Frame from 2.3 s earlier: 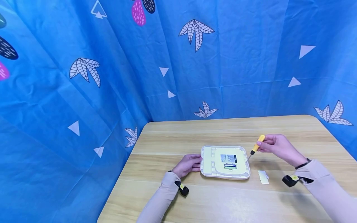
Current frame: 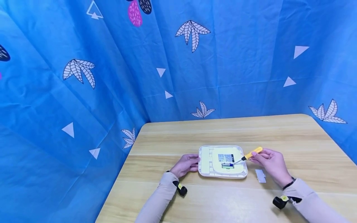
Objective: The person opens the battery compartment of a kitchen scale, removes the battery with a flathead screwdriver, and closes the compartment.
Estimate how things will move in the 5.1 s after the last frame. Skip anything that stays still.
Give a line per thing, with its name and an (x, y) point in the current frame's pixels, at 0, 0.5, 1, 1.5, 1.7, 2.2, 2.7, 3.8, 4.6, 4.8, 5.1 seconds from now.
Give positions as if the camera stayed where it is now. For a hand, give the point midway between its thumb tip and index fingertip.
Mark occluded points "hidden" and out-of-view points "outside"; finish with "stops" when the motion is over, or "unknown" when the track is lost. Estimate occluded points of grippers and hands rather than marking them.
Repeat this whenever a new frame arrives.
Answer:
right hand: (251, 153) (253, 154) (254, 153) (255, 154) (255, 154) (255, 153) (250, 154) (244, 157) (250, 156) (251, 157) (253, 157)

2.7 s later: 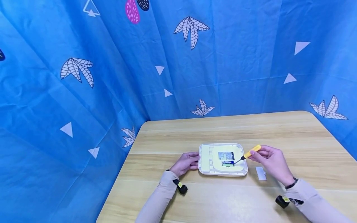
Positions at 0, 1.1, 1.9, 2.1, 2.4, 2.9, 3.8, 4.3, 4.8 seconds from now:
yellow-handled screwdriver: (247, 155) (244, 155) (247, 156) (248, 157) (249, 158) (248, 158) (260, 154) (274, 147) (281, 144)
right hand: (249, 152) (243, 155) (250, 154) (251, 155) (253, 155) (254, 155) (266, 152) (280, 146) (285, 144)

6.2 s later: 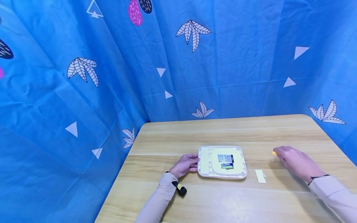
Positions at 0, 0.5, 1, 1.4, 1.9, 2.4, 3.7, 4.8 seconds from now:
yellow-handled screwdriver: (277, 154) (274, 161) stops
right hand: (274, 155) (270, 163) (270, 164) (270, 163) (268, 162) (257, 159) (234, 166) (231, 167)

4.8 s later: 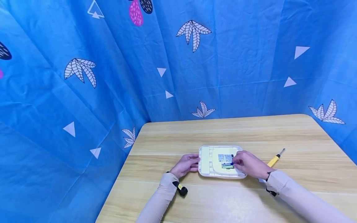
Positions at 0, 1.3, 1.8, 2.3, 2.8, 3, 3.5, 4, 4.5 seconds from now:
dark blue battery: (228, 164) (229, 163) (233, 160) (239, 155) (247, 149) (250, 148) (257, 146) (262, 146) (263, 147)
right hand: (231, 167) (232, 163) (236, 161) (242, 157) (249, 151) (252, 150) (258, 147) (264, 149) (267, 151)

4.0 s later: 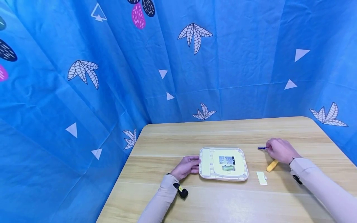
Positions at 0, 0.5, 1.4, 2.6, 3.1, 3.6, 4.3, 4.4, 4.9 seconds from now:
right hand: (265, 151) (268, 152) (269, 154) (235, 165) (230, 170) (230, 169) (232, 165) stops

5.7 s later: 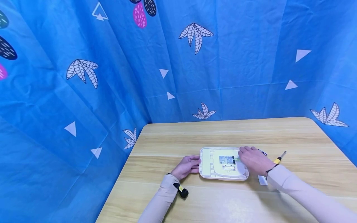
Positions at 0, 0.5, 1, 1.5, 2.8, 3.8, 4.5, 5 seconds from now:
green battery: (239, 160) (247, 156) (252, 154) (257, 155) stops
right hand: (243, 158) (252, 157) (257, 156) (261, 158) (263, 158) (266, 172) (262, 181) (261, 180)

